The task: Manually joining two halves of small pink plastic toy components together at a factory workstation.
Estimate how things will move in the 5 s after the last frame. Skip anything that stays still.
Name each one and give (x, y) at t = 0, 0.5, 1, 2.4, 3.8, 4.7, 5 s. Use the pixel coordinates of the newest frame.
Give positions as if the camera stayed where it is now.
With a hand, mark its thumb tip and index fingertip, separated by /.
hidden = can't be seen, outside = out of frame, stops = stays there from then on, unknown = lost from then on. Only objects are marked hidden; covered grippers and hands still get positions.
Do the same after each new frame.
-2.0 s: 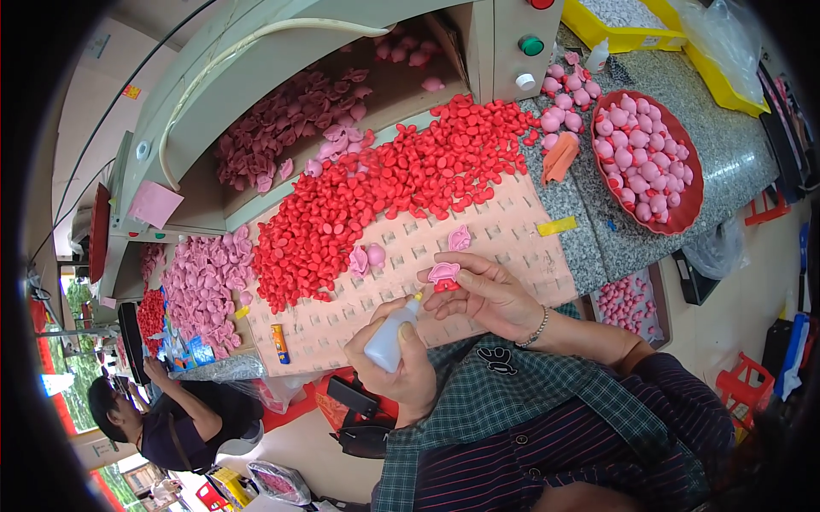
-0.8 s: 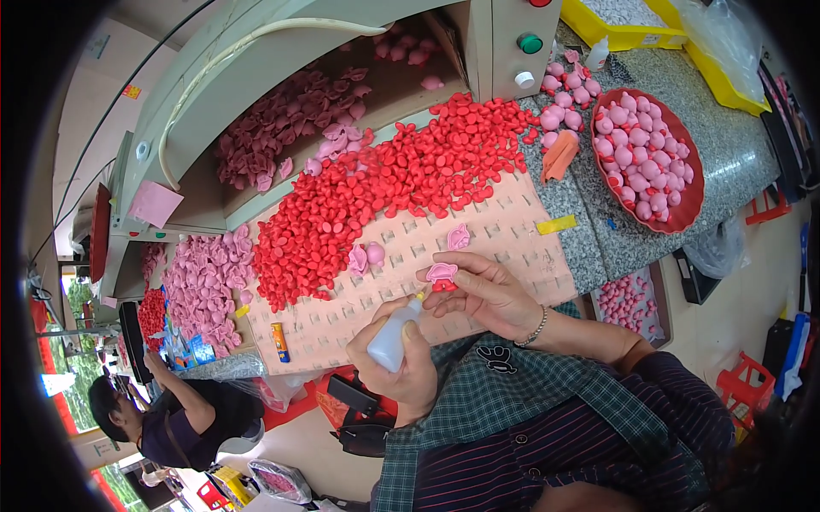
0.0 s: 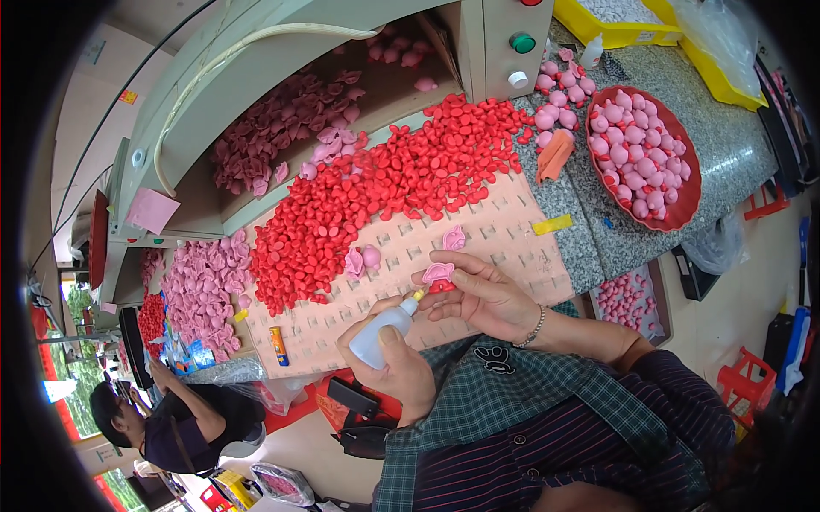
translucent glue bottle with yellow tip: (381, 334) (391, 327) (394, 324) (393, 328) (402, 332) stops
left hand: (385, 325)/(370, 319) (397, 316)/(382, 310) (404, 314)/(384, 308) (403, 316)/(384, 312) (417, 320)/(392, 314) stops

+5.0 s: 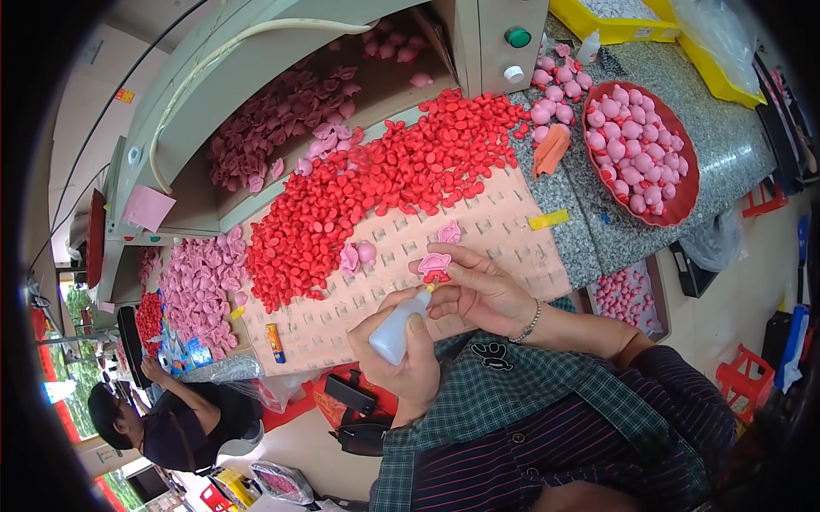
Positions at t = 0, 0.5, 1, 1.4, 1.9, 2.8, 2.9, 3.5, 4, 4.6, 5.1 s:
translucent glue bottle with yellow tip: (398, 329) (396, 330) (401, 334) (403, 332) (373, 328) (404, 252) stops
pink toy half with red feet: (434, 266) (437, 260) (436, 261) (437, 260) (439, 259) (468, 264) (467, 259) (466, 263) (453, 277) (438, 295) (429, 304)
pink toy half shell: (348, 256) (348, 256) (348, 256) (348, 256) (348, 256) (348, 256) (348, 256) (369, 280) (386, 300) (388, 308) (399, 324)
left hand: (415, 313)/(389, 311) (411, 316)/(383, 315) (420, 317)/(387, 317) (426, 314)/(392, 315) (367, 325)/(355, 315) (423, 247)/(398, 238) (424, 250)/(395, 237) (363, 259)/(350, 250) (379, 310)/(366, 296) (391, 319)/(389, 292) (408, 332)/(381, 308)

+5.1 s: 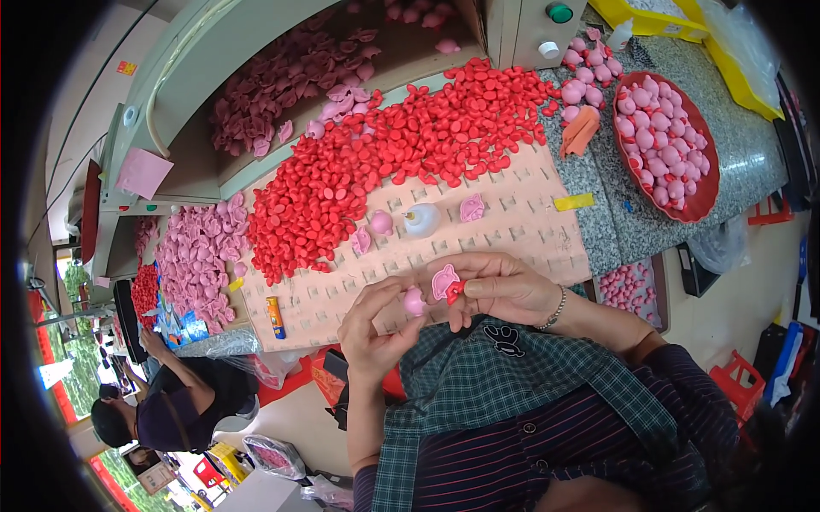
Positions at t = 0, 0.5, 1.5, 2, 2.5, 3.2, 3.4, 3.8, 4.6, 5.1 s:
pink toy half with red feet: (447, 283) (444, 304) (440, 306) (436, 301) (435, 300) (432, 293) (432, 295) (437, 310) (455, 303) (456, 298)
pink toy half shell: (414, 302) (439, 306) (433, 304) (428, 300) (427, 298) (427, 289) (427, 289) (435, 295) (450, 306) (451, 301)
left hand: (422, 311)/(395, 284) (443, 320)/(441, 290) (431, 323)/(438, 288) (425, 316)/(432, 284) (425, 314)/(424, 285) (438, 293)/(431, 268) (440, 293)/(428, 271) (448, 295)/(442, 275) (439, 314)/(432, 303) (439, 310)/(433, 297)
right hand: (470, 285)/(432, 266) (459, 299)/(424, 290) (451, 304)/(418, 291) (448, 303)/(418, 293) (449, 301)/(417, 287) (445, 297)/(419, 274) (445, 304)/(419, 275) (450, 293)/(428, 287) (461, 322)/(440, 286) (461, 316)/(450, 282)

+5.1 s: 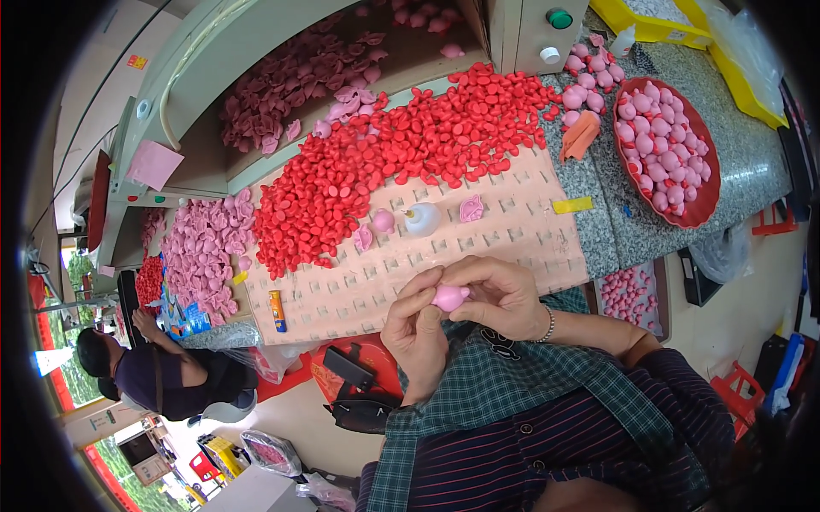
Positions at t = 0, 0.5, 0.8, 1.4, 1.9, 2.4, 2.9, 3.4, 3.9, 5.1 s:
pink toy half with red feet: (452, 296) (433, 294) (431, 299) (430, 293) (425, 294) (428, 291) (439, 289) (447, 295) (452, 294) (454, 284)
pink toy half shell: (447, 298) (430, 295) (429, 300) (424, 293) (423, 295) (425, 292) (439, 289) (446, 297) (454, 295) (458, 280)
left hand: (435, 307)/(430, 294) (422, 305)/(421, 282) (418, 308)/(420, 282) (412, 303)/(420, 266) (414, 304)/(421, 277) (413, 306)/(414, 273) (451, 303)/(422, 276) (463, 307)/(435, 284) (471, 305)/(440, 282) (471, 287)/(453, 278)
right hand: (457, 314)/(446, 279) (445, 308)/(430, 286) (444, 306)/(429, 291) (439, 308)/(431, 282) (439, 307)/(427, 284) (441, 304)/(436, 282) (458, 296)/(443, 274) (465, 299)/(452, 282) (469, 300)/(455, 282) (475, 284)/(465, 265)

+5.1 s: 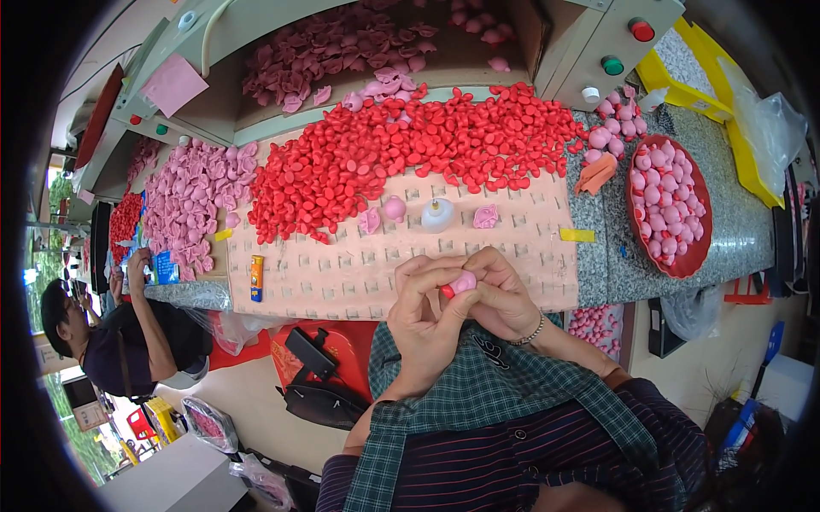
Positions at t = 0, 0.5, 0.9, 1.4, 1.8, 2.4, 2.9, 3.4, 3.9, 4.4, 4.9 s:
pink toy half with red feet: (459, 284) (464, 276) (456, 278) (458, 274) (452, 279) (453, 289) (451, 282) (450, 281) (450, 286) (607, 204) hidden
pink toy half shell: (464, 282) (466, 276) (460, 276) (462, 270) (457, 277) (458, 288) (449, 285) (447, 283) (449, 287) (606, 204) hidden
left hand: (476, 291)/(461, 278) (471, 291)/(460, 278) (467, 288)/(446, 263) (465, 287)/(446, 254) (459, 293)/(444, 257) (457, 300)/(443, 272) (443, 293)/(443, 266) (426, 283)/(452, 267) (433, 275)/(452, 262) (448, 280)/(447, 264) (430, 270)/(424, 254)
right hand: (478, 289)/(473, 268) (474, 283)/(468, 266) (479, 276)/(462, 258) (481, 264)/(447, 257) (473, 281)/(454, 261) (466, 300)/(457, 273) (456, 290)/(454, 265) (447, 298)/(450, 266) (451, 293)/(449, 271) (600, 214)/(618, 193) (544, 209)/(543, 188)

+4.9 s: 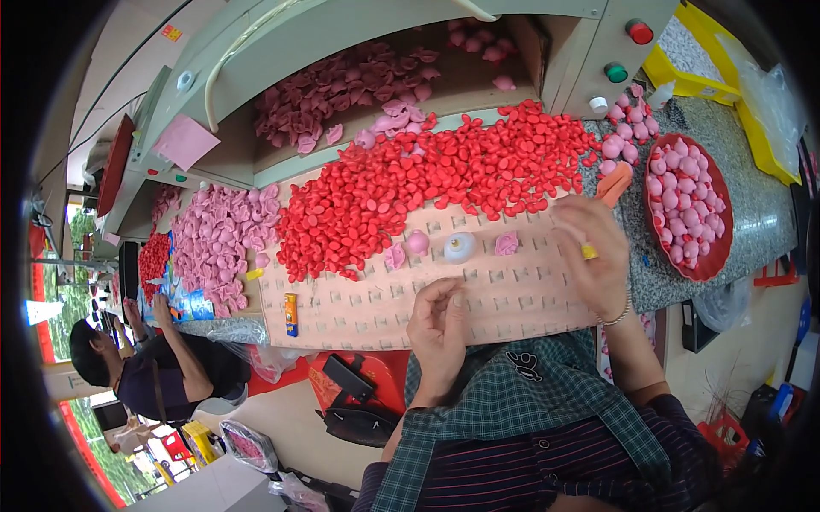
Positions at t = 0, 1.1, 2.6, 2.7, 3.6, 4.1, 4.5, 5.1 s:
pink toy half shell: (506, 243) (488, 295) (480, 320) (486, 305) (483, 289) (472, 297) (476, 305) (468, 323)
red plastic toy feet: hidden (450, 308) (465, 304) (471, 304) (471, 295) (457, 299) (459, 304) (455, 306)
left hand: (459, 298)/(453, 282) (444, 311)/(446, 297) (467, 313)/(477, 314) (476, 319)/(477, 315) (475, 313)/(466, 289) (458, 310)/(453, 284) (460, 315)/(456, 287) (442, 308)/(471, 301)
right hand: (565, 232)/(563, 211) (491, 301)/(485, 289) (487, 321)/(471, 302) (488, 315)/(476, 297) (487, 296)/(475, 290) (473, 310)/(468, 297) (474, 314)/(472, 296) (472, 333)/(468, 313)

